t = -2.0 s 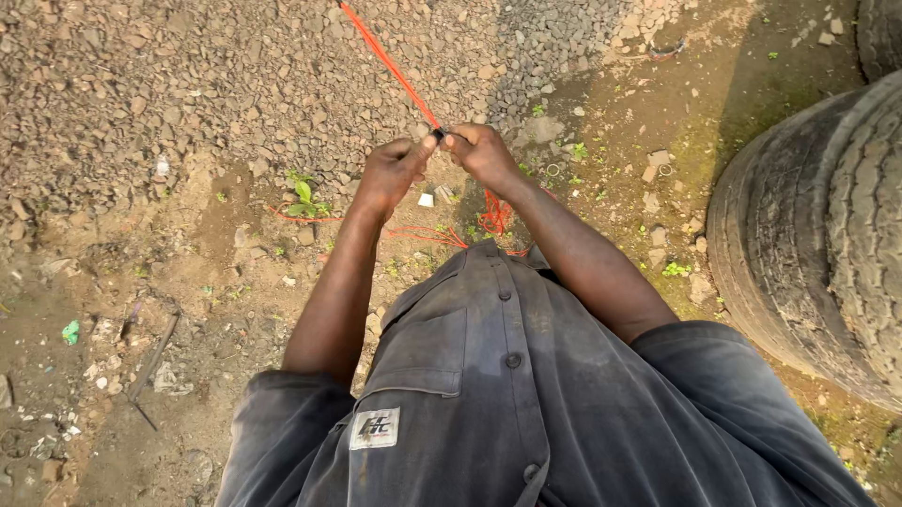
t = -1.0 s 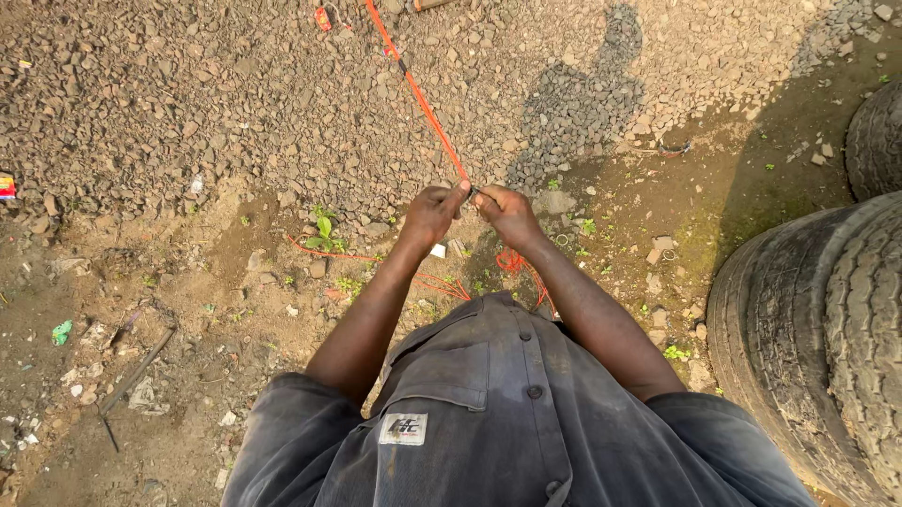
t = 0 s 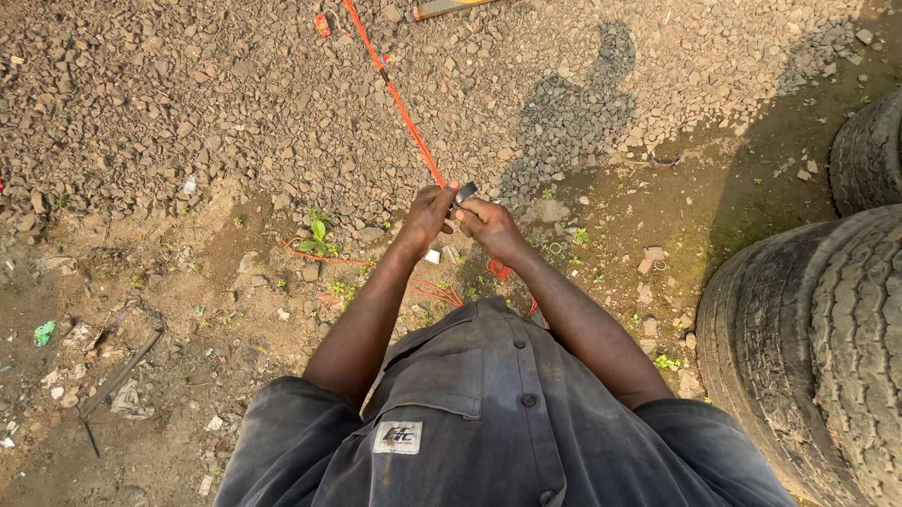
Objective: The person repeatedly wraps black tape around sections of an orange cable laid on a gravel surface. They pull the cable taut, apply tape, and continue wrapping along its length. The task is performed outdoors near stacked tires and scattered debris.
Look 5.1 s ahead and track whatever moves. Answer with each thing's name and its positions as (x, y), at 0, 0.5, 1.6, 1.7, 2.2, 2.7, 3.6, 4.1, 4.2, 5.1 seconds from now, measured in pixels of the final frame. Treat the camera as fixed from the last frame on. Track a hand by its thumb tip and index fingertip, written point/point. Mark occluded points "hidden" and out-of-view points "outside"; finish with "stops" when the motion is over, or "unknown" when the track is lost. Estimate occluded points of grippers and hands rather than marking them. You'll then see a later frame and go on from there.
orange cable bundle: (435, 170) (438, 173) (523, 288) (534, 306) (531, 328) (521, 343) (516, 347) (515, 343) (519, 340) (497, 337)
black tape roll with red core: (464, 193) hidden (436, 339) (456, 362) outside outside (517, 364) (519, 372) (525, 378) (520, 359)
left hand: (453, 184)/(447, 198) (461, 189)/(443, 185) (421, 310)/(443, 315) (437, 336)/(460, 339) outside outside (514, 379)/(516, 373) (504, 373)/(513, 367) (506, 381)/(520, 371) (507, 366)/(500, 364)
right hand: (462, 214)/(459, 218) (460, 215)/(459, 218) (533, 301)/(523, 308) (540, 320)/(528, 326) (543, 349)/(533, 350) (531, 361)/(519, 363) (527, 366)/(523, 351) (531, 379)/(529, 363) (533, 377)/(527, 372) (516, 378)/(511, 375)

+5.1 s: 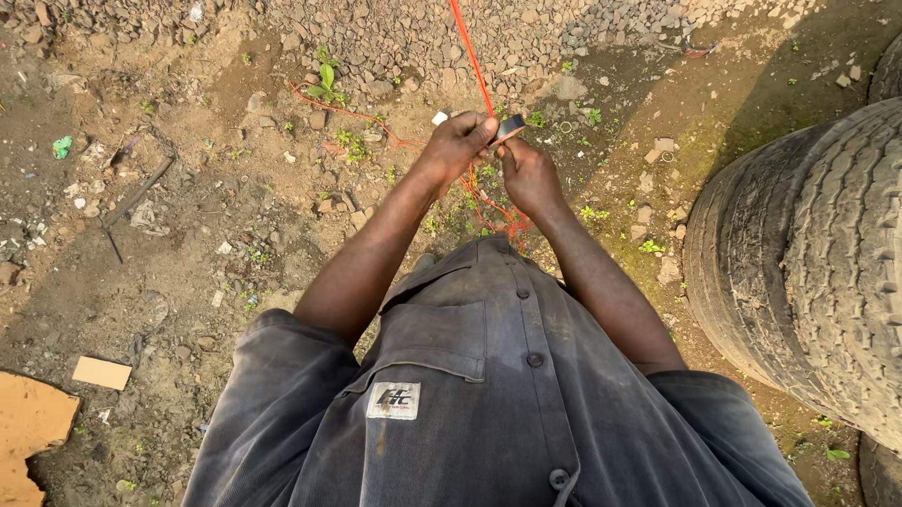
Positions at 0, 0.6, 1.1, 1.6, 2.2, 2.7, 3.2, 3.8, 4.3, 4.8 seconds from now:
black tape roll with red core: (507, 130) hidden hidden (495, 127) (523, 115) hidden hidden hidden hidden hidden
left hand: (494, 121)/(489, 139) (498, 142)/(479, 162) (505, 122)/(477, 123) (487, 117)/(497, 116) (517, 128)/(498, 123) (500, 132)/(487, 145) (506, 128)/(494, 141) (508, 123)/(496, 139) (518, 124)/(505, 137) (495, 124)/(481, 151)

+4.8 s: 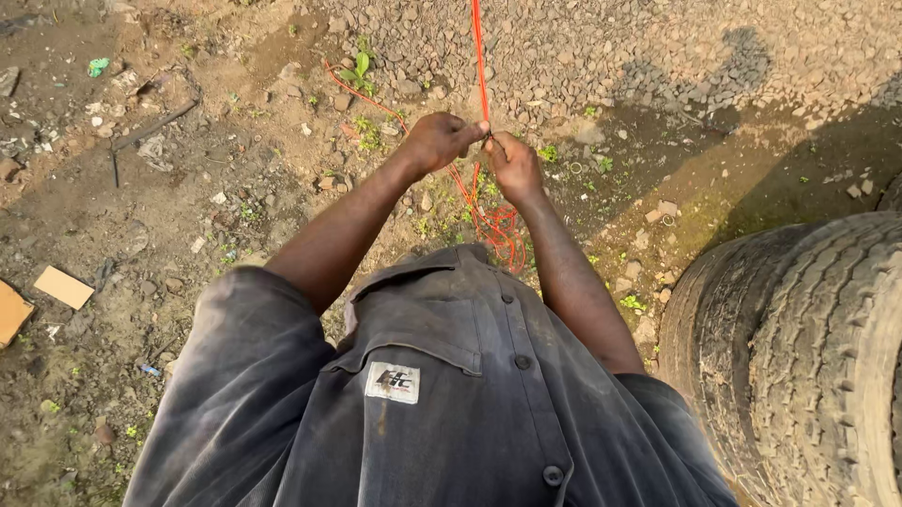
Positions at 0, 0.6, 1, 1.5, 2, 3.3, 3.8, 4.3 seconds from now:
orange cable bundle: (485, 108) (486, 102) (479, 101) (439, 226) (392, 248) (395, 406) (293, 457) outside
black tape roll with red core: hidden hidden (465, 171) (419, 280) (319, 342) (277, 264) (183, 219) outside
left hand: (484, 121)/(467, 146) (491, 127)/(468, 143) (501, 171)/(497, 185) (437, 268)/(457, 249) (329, 327)/(354, 311) (318, 232)/(330, 264) (192, 184)/(203, 219) (72, 299)/(99, 326)
right hand: (488, 140)/(486, 140) (490, 136)/(487, 141) (498, 126)/(493, 137) (459, 143)/(441, 145) (383, 259)/(370, 269) outside unknown

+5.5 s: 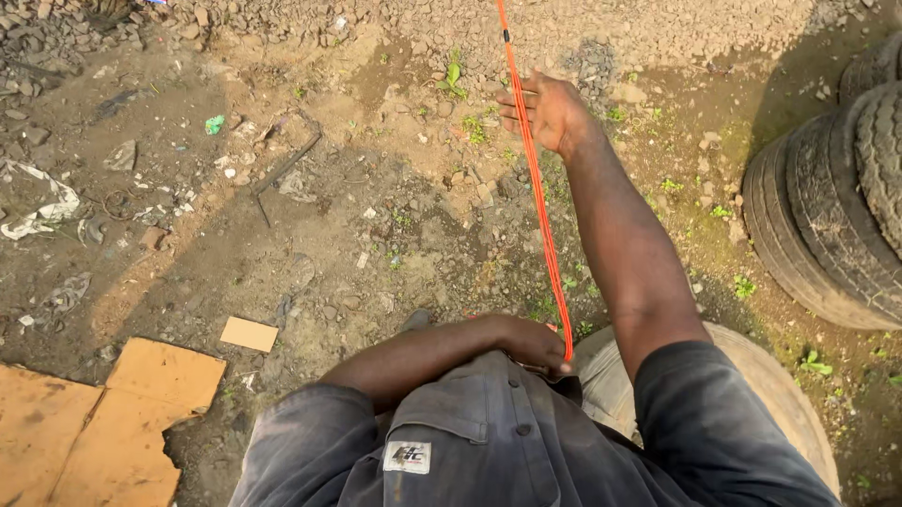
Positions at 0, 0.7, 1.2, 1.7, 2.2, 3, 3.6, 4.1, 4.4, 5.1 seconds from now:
orange cable bundle: (540, 204) (569, 244) (547, 226) (544, 206) (533, 146) (541, 154) (543, 158) (547, 158) (551, 151) (549, 162)
black tape roll with red core: hidden (553, 208) (540, 284) (523, 282) (502, 280) (580, 343) (722, 458) (618, 286) (583, 228) (533, 146)
left hand: (567, 370)/(541, 371) (558, 186)/(570, 198) (552, 255)/(556, 270) (506, 268)/(502, 272) (542, 306)/(510, 260) (647, 361)/(647, 298) (640, 345)/(644, 300) (879, 409)/(869, 279) (679, 321)/(607, 295) (534, 178)/(535, 165)
right hand: (537, 82)/(515, 93) (575, 294)/(569, 288) (569, 195)/(560, 190) (539, 131)/(526, 140) (537, 159)/(525, 162) (541, 171)/(531, 173) (546, 173)/(533, 172) (547, 173)/(535, 173) (552, 169)/(538, 171) (549, 175)/(552, 171)

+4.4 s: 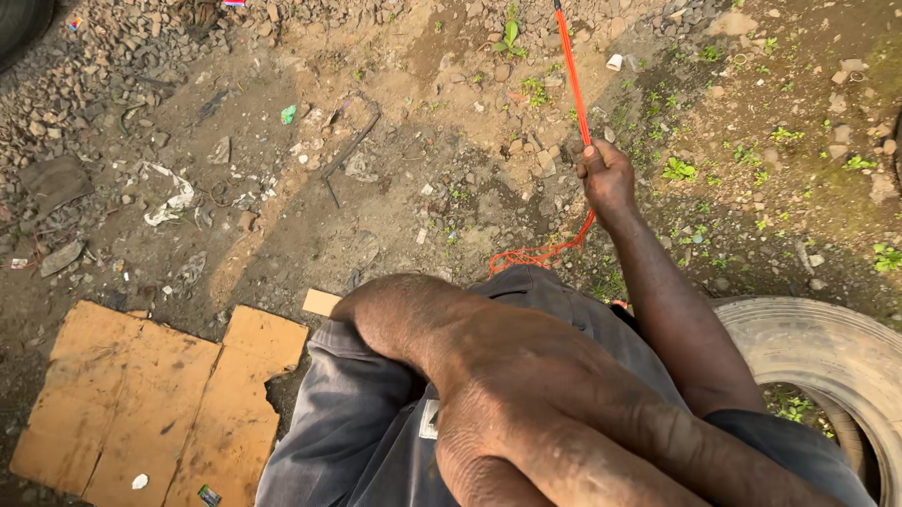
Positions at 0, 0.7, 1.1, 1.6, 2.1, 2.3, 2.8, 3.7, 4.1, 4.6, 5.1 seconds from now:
orange cable bundle: (585, 134) (581, 147) (580, 153) (579, 146) (563, 141) (562, 144) (557, 146) (562, 129) (562, 135) (561, 135) (556, 141)
black tape roll with red core: (578, 234) (547, 135) (573, 162) (567, 165) (564, 169) (578, 160) (565, 169) (588, 139) hidden hidden hidden
left hand: (667, 351)/(570, 322) (549, 171)/(553, 156) (561, 175)/(570, 173) (565, 161)/(571, 167) (572, 150)/(560, 177) (561, 152)/(557, 168) (559, 166)/(550, 172) (570, 143)/(588, 143) (563, 156)/(553, 175) (567, 158)/(547, 168) (566, 163)/(548, 179)
right hand: (586, 154)/(573, 157) (581, 162)/(585, 156) (585, 169)/(595, 154) (584, 174)/(582, 171) (569, 176)/(564, 187) (565, 177)/(566, 182) (562, 176)/(561, 181) (568, 163)/(560, 172) (570, 166)/(562, 173) (564, 167)/(561, 170) (561, 170)/(558, 178)

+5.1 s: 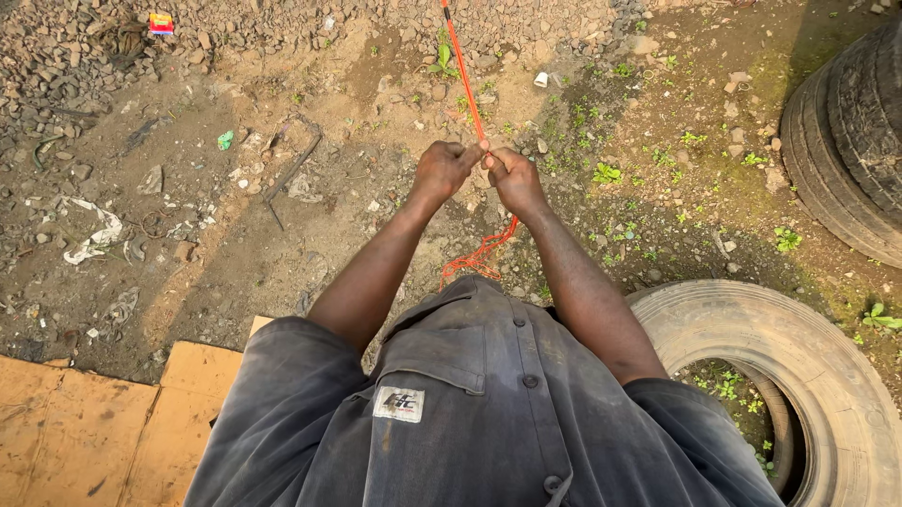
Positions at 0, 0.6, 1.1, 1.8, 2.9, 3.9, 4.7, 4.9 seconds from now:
orange cable bundle: (479, 130) (462, 130) (453, 140) (502, 191) (508, 273) (514, 284) (528, 275) (516, 253)
black tape roll with red core: hidden hidden hidden (419, 282) hidden outside (516, 285) (528, 275)
left hand: (489, 150)/(477, 167) (489, 139)/(468, 145) (467, 155)/(457, 166) (424, 253)/(434, 266) unknown
right hand: (486, 157)/(485, 165) (474, 165)/(473, 176) (462, 175)/(463, 178) (509, 198)/(498, 206) (507, 289)/(505, 294) (519, 294)/(504, 296) (531, 291)/(523, 285) (526, 292)/(522, 292)

